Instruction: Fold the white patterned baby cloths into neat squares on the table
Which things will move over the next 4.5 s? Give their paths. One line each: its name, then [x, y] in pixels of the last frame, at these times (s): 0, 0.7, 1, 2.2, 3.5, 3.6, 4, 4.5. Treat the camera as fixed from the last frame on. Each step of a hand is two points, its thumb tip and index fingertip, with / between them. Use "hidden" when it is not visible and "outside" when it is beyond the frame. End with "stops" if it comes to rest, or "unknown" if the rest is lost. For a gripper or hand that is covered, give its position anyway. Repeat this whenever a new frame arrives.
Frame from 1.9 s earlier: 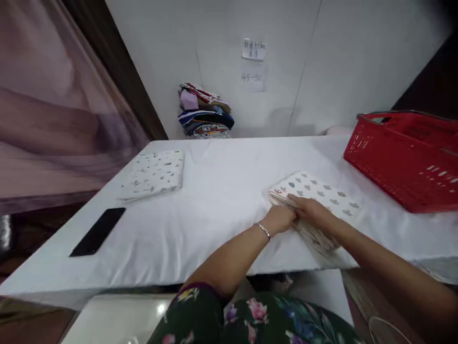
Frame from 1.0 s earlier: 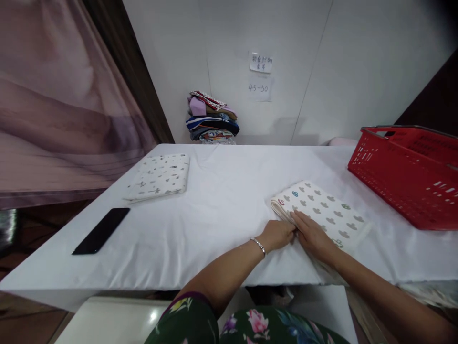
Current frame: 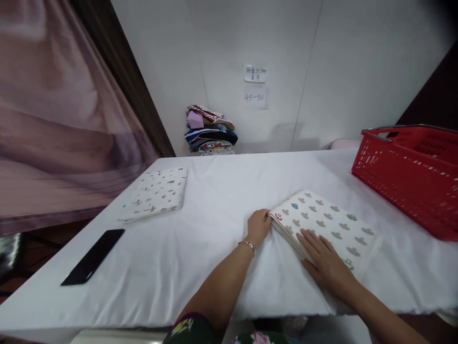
folded white mushroom-print cloth: [326, 232] [331, 231] [325, 232] [302, 236] [305, 237] stops
left hand: [269, 216]/[272, 216] [287, 214]/[291, 203] [289, 218]/[290, 206] [285, 231]/[277, 211] [289, 217]/[280, 202] [286, 217]/[278, 202] [271, 225]/[258, 216] [275, 225]/[264, 210]
right hand: [307, 257]/[298, 235] [307, 256]/[294, 236] [314, 272]/[303, 248] [306, 225]/[308, 209] [313, 214]/[317, 206] [317, 214]/[319, 206] [337, 244]/[341, 227] [338, 238]/[340, 222]

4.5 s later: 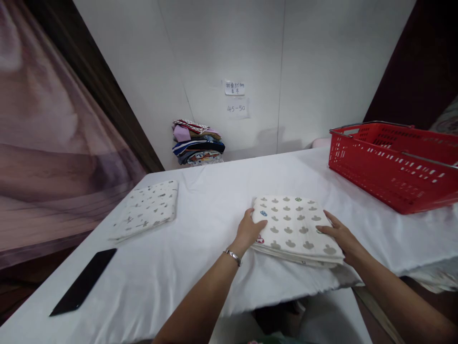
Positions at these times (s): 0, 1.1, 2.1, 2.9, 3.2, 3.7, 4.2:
folded white mushroom-print cloth: [293, 228] [264, 205] [263, 205] [264, 203] [265, 207] [264, 207] [271, 200]
left hand: [264, 221]/[254, 210] [252, 228]/[254, 221] [234, 234]/[247, 219] [231, 220]/[244, 204] [230, 217]/[242, 201] [228, 220]/[239, 202] [234, 198]/[241, 175]
right hand: [318, 224]/[320, 210] [301, 226]/[294, 220] [301, 230]/[287, 223] [301, 219]/[287, 213] [306, 227]/[287, 223] [289, 235]/[278, 224] [305, 206]/[298, 192]

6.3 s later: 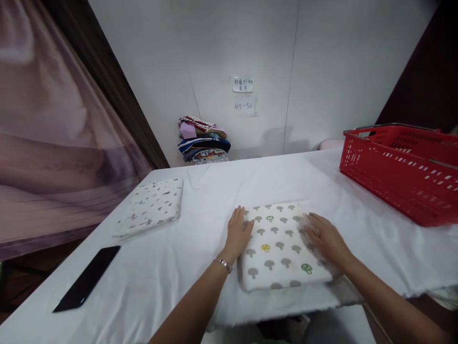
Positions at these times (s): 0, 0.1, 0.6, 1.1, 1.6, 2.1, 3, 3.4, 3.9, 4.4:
folded white mushroom-print cloth: [283, 245] [283, 245] [282, 245] [283, 244] [283, 245] [282, 243] [285, 244] [284, 245] [274, 235] [275, 236]
left hand: [251, 222]/[244, 208] [250, 229]/[242, 215] [254, 241]/[245, 224] [254, 241]/[246, 225] [254, 240]/[246, 225] [255, 240]/[246, 224] [255, 241]/[245, 226] [253, 237]/[240, 228] [243, 225]/[236, 216] [264, 238]/[255, 222]
right hand: [306, 227]/[305, 217] [313, 225]/[313, 224] [310, 224]/[314, 231] [304, 215]/[307, 221] [302, 209]/[305, 216] [318, 241]/[327, 252] [316, 234]/[319, 240] [312, 237]/[316, 232] [302, 233]/[307, 221] [279, 219]/[282, 207]

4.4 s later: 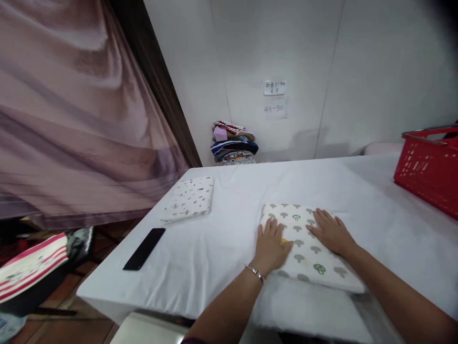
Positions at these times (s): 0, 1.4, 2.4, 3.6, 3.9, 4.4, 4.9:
folded white mushroom-print cloth: [304, 244] [292, 221] [295, 227] stops
left hand: [292, 243]/[283, 225] [269, 198]/[266, 187] [294, 268]/[294, 250] [291, 258]/[295, 260] [292, 259]/[296, 258] [291, 255]/[293, 258] [290, 255]/[294, 253]
right hand: [310, 226]/[313, 213] [325, 259]/[334, 237] [329, 238]/[329, 234] [333, 255]/[324, 246] [332, 253]/[323, 246] [336, 252]/[330, 253] [332, 253]/[324, 248]

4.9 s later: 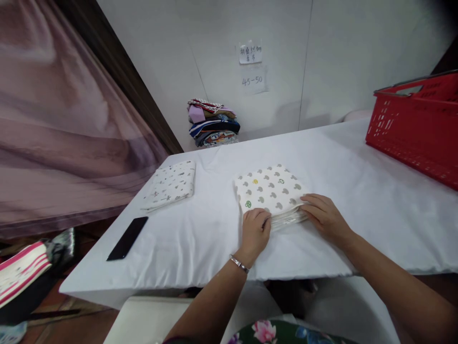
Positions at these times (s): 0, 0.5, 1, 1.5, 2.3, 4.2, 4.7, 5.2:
folded white mushroom-print cloth: [271, 194] [272, 195] [272, 195] [272, 194] [272, 197] [285, 210] stops
left hand: [269, 220]/[272, 217] [269, 222]/[277, 219] [271, 222]/[275, 222] [272, 223]/[275, 226] [271, 227]/[276, 223] [256, 208]/[255, 211] [269, 205]/[257, 193] [269, 206]/[257, 193]

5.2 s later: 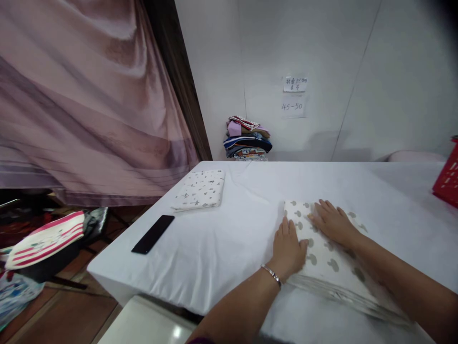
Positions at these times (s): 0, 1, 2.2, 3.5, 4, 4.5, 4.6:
folded white mushroom-print cloth: [330, 252] [333, 251] [311, 225] [310, 225] [309, 224] stops
left hand: [306, 241]/[292, 221] [291, 227]/[281, 223] [285, 219]/[277, 209] [304, 254]/[307, 249] [297, 250]/[300, 247] [291, 247]/[294, 240] [288, 245]/[292, 238]

